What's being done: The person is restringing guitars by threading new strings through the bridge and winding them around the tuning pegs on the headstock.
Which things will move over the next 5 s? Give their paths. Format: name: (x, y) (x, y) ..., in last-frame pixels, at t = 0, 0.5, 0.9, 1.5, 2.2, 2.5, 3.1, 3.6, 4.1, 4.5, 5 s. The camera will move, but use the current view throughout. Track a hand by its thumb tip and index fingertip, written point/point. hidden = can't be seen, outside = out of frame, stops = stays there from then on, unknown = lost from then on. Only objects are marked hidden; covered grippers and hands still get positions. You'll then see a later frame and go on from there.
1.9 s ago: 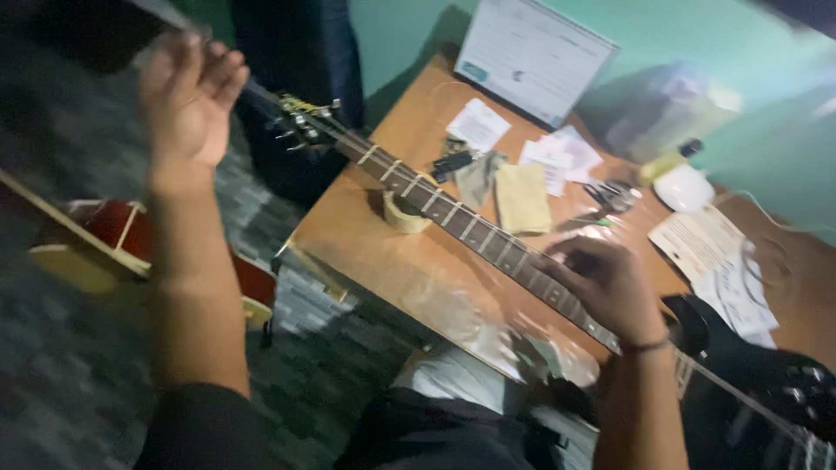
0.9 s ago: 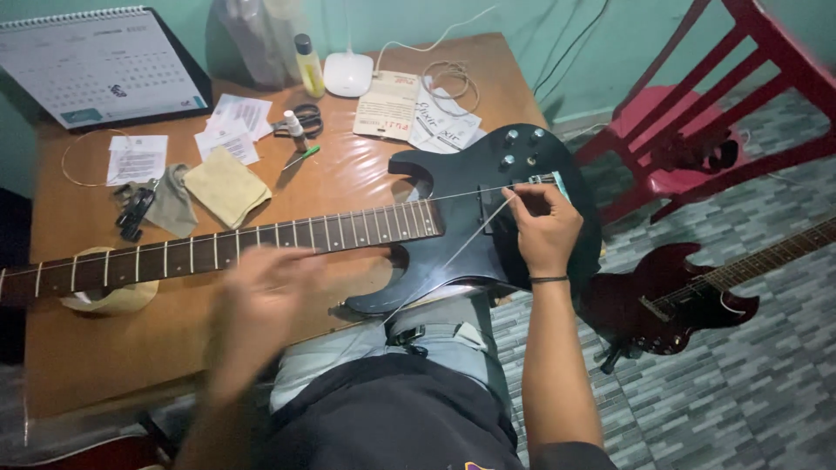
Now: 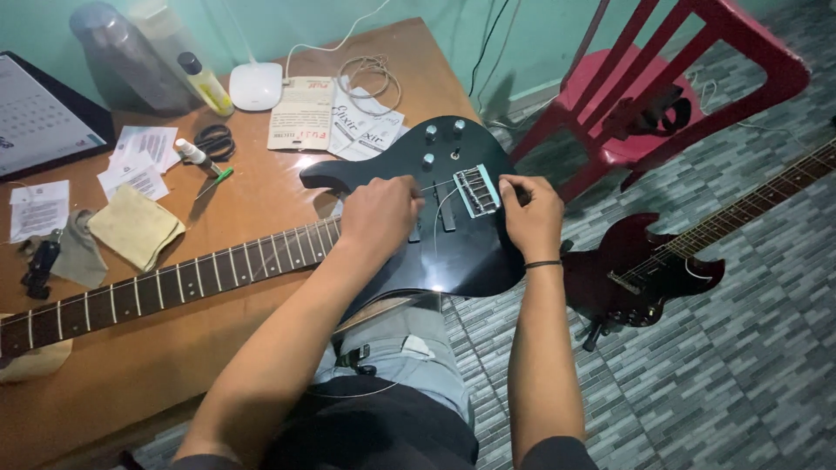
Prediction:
loose metal guitar string: (436, 222) (325, 229) (326, 228) (349, 220) (365, 221) (364, 229) (409, 253) (407, 251) (399, 246) (393, 193) (426, 123)
left hand: (413, 201)/(411, 198) (442, 187)/(438, 190) (445, 185)/(442, 190) (457, 193)/(447, 189) (446, 197)/(435, 201) (434, 218)/(423, 223) (345, 341)/(347, 333) (282, 360)/(265, 350) (290, 416)/(267, 425) (322, 295)/(312, 302) (371, 201)/(370, 207)
right hand: (507, 183)/(504, 178) (488, 184)/(485, 178) (489, 182)/(483, 177) (496, 179)/(497, 175) (512, 166)/(512, 149) (512, 179)/(519, 176) (550, 201)/(553, 209) (517, 198)/(520, 194) (544, 181)/(550, 191) (563, 216)/(559, 213) (517, 176)/(522, 182)

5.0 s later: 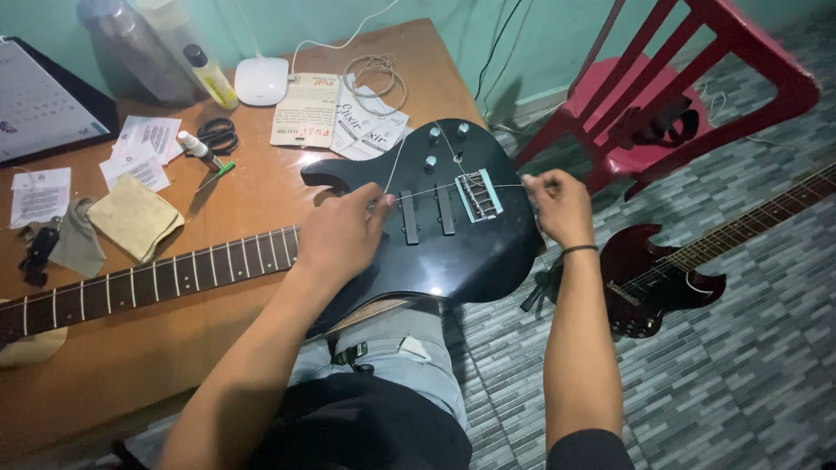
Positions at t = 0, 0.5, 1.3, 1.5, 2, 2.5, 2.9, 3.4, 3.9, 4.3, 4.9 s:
loose metal guitar string: (438, 127) (452, 190) (453, 193) (450, 195) (453, 196) (467, 194) (474, 189) (477, 184) (484, 179) (482, 179) (472, 181)
left hand: (383, 201)/(381, 208) (433, 203)/(429, 205) (433, 218)/(421, 193) (427, 214)/(423, 190) (435, 206)/(433, 203) (459, 202)/(456, 200) (464, 192)/(462, 192) (473, 188)/(471, 178) (476, 180)/(473, 174) (467, 173)/(470, 170) (463, 181)/(464, 179)
right hand: (525, 182)/(530, 187) (523, 189)/(530, 198) (519, 186)/(524, 188) (541, 177)/(541, 184) (505, 189)/(505, 182) (500, 186)/(501, 187) (501, 187)/(505, 180) (468, 187)/(467, 188) (476, 186)/(474, 183) (473, 188)/(471, 186) (469, 188)/(465, 186)

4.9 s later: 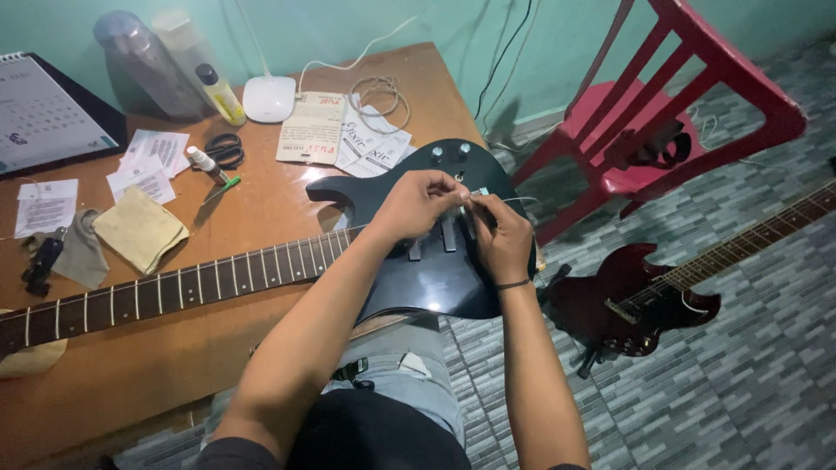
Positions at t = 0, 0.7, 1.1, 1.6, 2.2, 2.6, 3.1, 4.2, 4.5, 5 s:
loose metal guitar string: (473, 198) (467, 197) (491, 203) (496, 202) (514, 197) (501, 209) (489, 202) (496, 192) stops
left hand: (464, 198)/(465, 197) (441, 209)/(443, 206) (449, 209)/(460, 207) (475, 207)/(483, 191) (492, 212)/(499, 199) (483, 204)/(490, 192) (479, 205)/(484, 198) (485, 202)/(486, 195) (483, 202)/(490, 191) (480, 203)/(478, 196)
right hand: (470, 205)/(466, 203) (458, 214)/(458, 207) (506, 193)/(516, 187) (513, 192)/(532, 200) (542, 181)/(552, 201) (516, 218)/(513, 236) (496, 204)/(496, 208) (498, 194)/(502, 199) (498, 194)/(501, 197) (498, 194)/(499, 204)

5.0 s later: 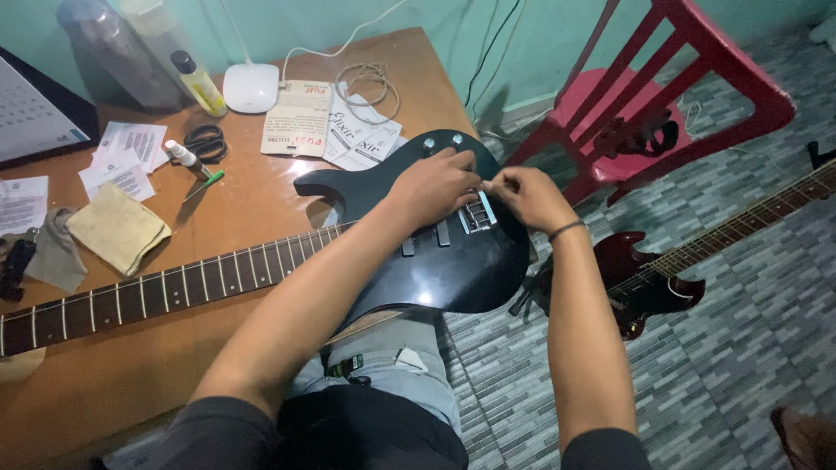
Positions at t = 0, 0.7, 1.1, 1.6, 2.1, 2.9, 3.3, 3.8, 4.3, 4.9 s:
loose metal guitar string: (483, 185) (489, 201) (485, 197) (483, 195) (483, 199) (484, 200) (485, 201) (488, 207) (495, 240) (509, 235)
left hand: (473, 196)/(471, 188) (475, 203)/(474, 202) (470, 205)/(470, 201) (476, 214)/(474, 212) (469, 202)/(468, 203) (472, 200)/(468, 203) (471, 193)/(468, 198) (471, 204)/(470, 203) (475, 212)/(474, 208) (494, 191)/(492, 199)
right hand: (491, 187)/(491, 196) (500, 204)/(497, 205) (494, 198)/(491, 204) (486, 190)/(494, 203) (490, 194)/(497, 209) (493, 198)/(500, 213) (494, 190)/(498, 206) (498, 195)/(499, 207) (496, 194)/(498, 207) (519, 192)/(510, 210)

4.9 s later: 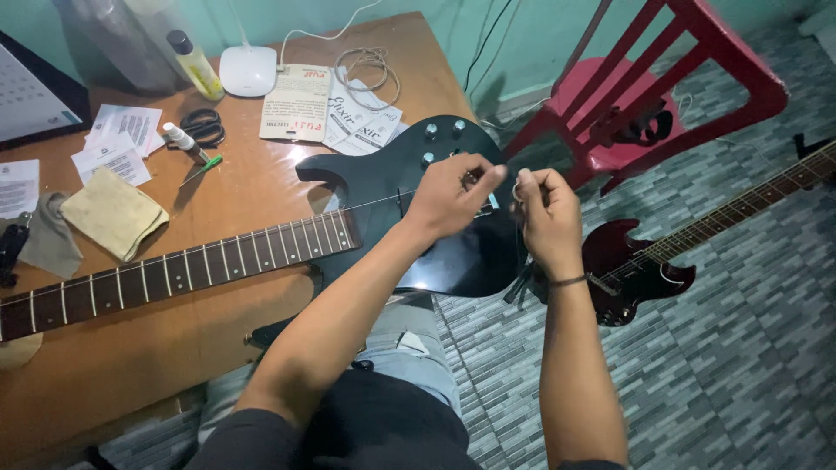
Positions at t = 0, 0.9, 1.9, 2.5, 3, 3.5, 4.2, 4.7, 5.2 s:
loose metal guitar string: (515, 215) (349, 229) (287, 195) (346, 250) (318, 298) (278, 314) (263, 289) (241, 285) (249, 297)
left hand: (501, 170)/(498, 179) outside (214, 369)/(246, 283) (182, 316)/(260, 298) (249, 340)/(256, 334) (191, 277)/(214, 274) (177, 248)/(192, 254) (184, 270)/(190, 290) (215, 269)/(217, 285)
right hand: (525, 173)/(515, 191) (617, 288)/(604, 283) (376, 204)/(388, 206) (352, 287)/(400, 270) (231, 280)/(170, 277) (252, 248)/(262, 251) (268, 333)/(271, 326) (270, 270)/(290, 275) (273, 275)/(259, 262)

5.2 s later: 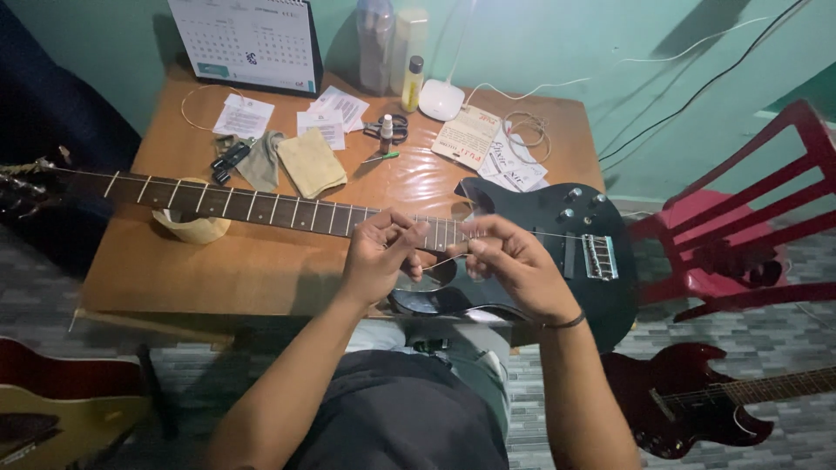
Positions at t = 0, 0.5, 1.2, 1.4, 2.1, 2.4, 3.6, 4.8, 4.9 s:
loose metal guitar string: (440, 255) (442, 227) (449, 229) (462, 227) (455, 223) (454, 221) (429, 184) (334, 144) (334, 146)
left hand: (426, 224)/(414, 238) (410, 211)/(419, 214) (445, 249)/(460, 226) (453, 259)/(426, 191) (445, 238)/(453, 261) (437, 230)/(436, 245) (380, 161)/(400, 186) (265, 139)/(274, 164) (260, 138)/(273, 166)
right hand: (472, 244)/(462, 231) (467, 254)/(468, 254) (496, 219)/(506, 221) (492, 225)/(502, 225) (475, 232)/(485, 230) (466, 234)/(460, 223) (507, 199)/(504, 184) (545, 76)/(548, 80) (599, 50)/(604, 54)

